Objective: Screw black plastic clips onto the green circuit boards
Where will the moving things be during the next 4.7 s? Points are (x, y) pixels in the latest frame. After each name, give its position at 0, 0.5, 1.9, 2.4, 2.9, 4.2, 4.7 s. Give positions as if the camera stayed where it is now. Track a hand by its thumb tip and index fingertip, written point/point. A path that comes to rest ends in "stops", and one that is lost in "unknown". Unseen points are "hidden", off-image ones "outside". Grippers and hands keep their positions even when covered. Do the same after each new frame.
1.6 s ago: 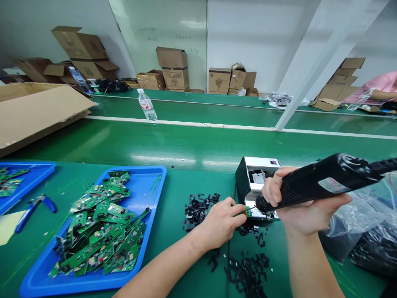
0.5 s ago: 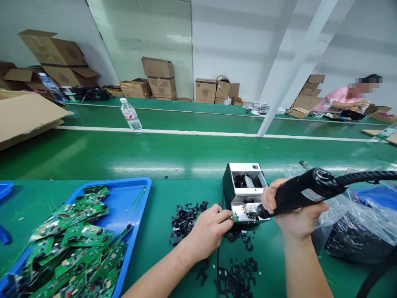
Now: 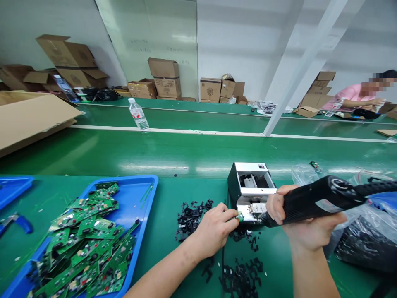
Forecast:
black electric screwdriver: (310, 202) (296, 193) hidden hidden (282, 212) stops
green circuit board: (239, 216) (238, 217) (211, 195) (189, 171) (222, 164) stops
green circuit board: hidden hidden hidden hidden hidden (223, 217) (229, 209)
left hand: (230, 222)/(236, 226) (231, 223)/(236, 226) (220, 192)/(220, 189) (191, 176)/(195, 163) (100, 213)/(106, 209) (228, 224)/(228, 219) (236, 215)/(227, 214)
right hand: (358, 221)/(280, 193) (341, 209)/(265, 188) unknown

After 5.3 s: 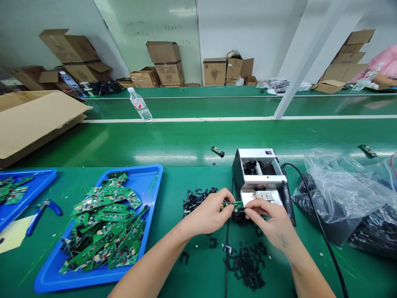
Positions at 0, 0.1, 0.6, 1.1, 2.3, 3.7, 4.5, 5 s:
black electric screwdriver: (287, 201) (287, 201) (287, 201) (287, 201) (319, 196) (321, 186) (278, 170) (320, 182)
green circuit board: (234, 205) (234, 205) (236, 205) (239, 203) (244, 201) stops
small black plastic clip: (245, 211) (244, 210) (243, 206) (246, 203) (248, 201) stops
left hand: (233, 206)/(233, 207) (234, 206)/(233, 207) (235, 203)/(234, 208) (238, 202)/(242, 207) (235, 208)/(241, 211) stops
right hand: (246, 209)/(245, 211) (246, 209)/(245, 211) (247, 208)/(246, 211) (252, 207)/(250, 207) (309, 185)/(309, 184) outside/(295, 177) (344, 184)/(263, 171) outside/(288, 174)

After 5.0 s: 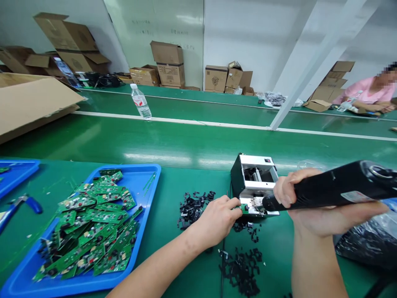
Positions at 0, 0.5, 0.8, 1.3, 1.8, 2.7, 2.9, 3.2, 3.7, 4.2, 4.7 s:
black electric screwdriver: (326, 189) (320, 195) (331, 200) (304, 188) (301, 189) (285, 221) (284, 223) (280, 212) stops
green circuit board: (243, 208) (243, 208) (243, 209) (243, 208) (244, 208) (229, 193) (227, 192) (229, 193) (229, 199) (235, 215) (237, 217)
left hand: (234, 215)/(237, 218) (234, 215)/(237, 218) (234, 216)/(236, 219) (236, 216)/(237, 218) (237, 215)/(238, 218) (236, 195)/(229, 201) (235, 194)/(229, 200) (234, 195)/(231, 200) (229, 201)/(232, 199) (235, 218)/(235, 217) (235, 221)/(235, 220)
right hand: outside/(290, 182) (383, 221)/(289, 191) outside/(298, 192) (368, 207)/(273, 185) (356, 212)/(269, 188) unknown

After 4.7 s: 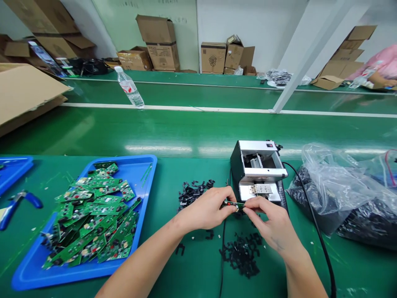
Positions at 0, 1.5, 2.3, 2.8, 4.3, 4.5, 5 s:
black electric screwdriver: (283, 197) (283, 197) (337, 203) (350, 178) (334, 178) (332, 179) (341, 177)
green circuit board: (236, 204) (239, 195) stops
left hand: (234, 208)/(234, 208) (230, 198)/(235, 205) (228, 199)/(234, 207) (229, 200)/(234, 205) stops
right hand: (248, 209)/(247, 211) (251, 200)/(247, 202) (350, 183)/(323, 184) outside/(301, 164) outside/(302, 167) outside/(300, 170) outside/(307, 162)

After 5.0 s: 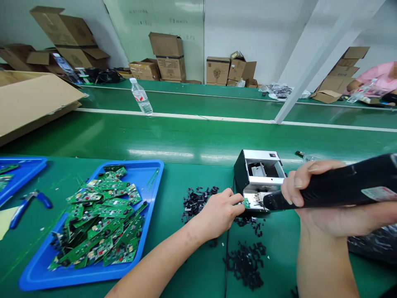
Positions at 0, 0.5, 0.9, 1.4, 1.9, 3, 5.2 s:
black electric screwdriver: (338, 187) (309, 173) (299, 173) (339, 186) (328, 188) (314, 187) (296, 206)
green circuit board: (245, 203) (245, 203) (245, 204) (246, 205) (247, 204) (245, 205) (219, 157)
left hand: (235, 209)/(237, 213) (238, 211)/(239, 214) (237, 210)/(237, 213) (236, 209)/(237, 213) (236, 209)/(237, 213) (238, 209)/(237, 214) (135, 212)/(136, 207)
right hand: outside/(309, 173) (391, 187)/(285, 165) (367, 191)/(276, 168) outside/(305, 174) outside/(302, 179) outside/(288, 180) unknown

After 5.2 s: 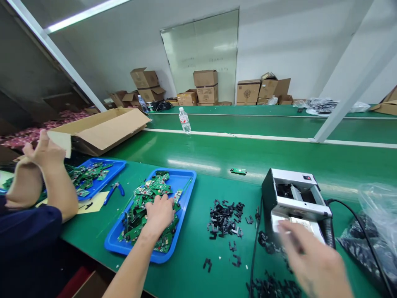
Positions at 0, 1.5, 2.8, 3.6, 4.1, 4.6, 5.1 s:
black electric screwdriver: (328, 232) (328, 232) (328, 232) (328, 233) outside (375, 219) (367, 221)
green circuit board: hidden (259, 218) (271, 224) (274, 227) stops
small black plastic clip: hidden (264, 221) (278, 226) (278, 228) stops
left hand: (172, 211)/(172, 207) (258, 217)/(258, 221) (267, 225)/(272, 231) (264, 231)/(270, 236) (264, 233)/(268, 237) stops

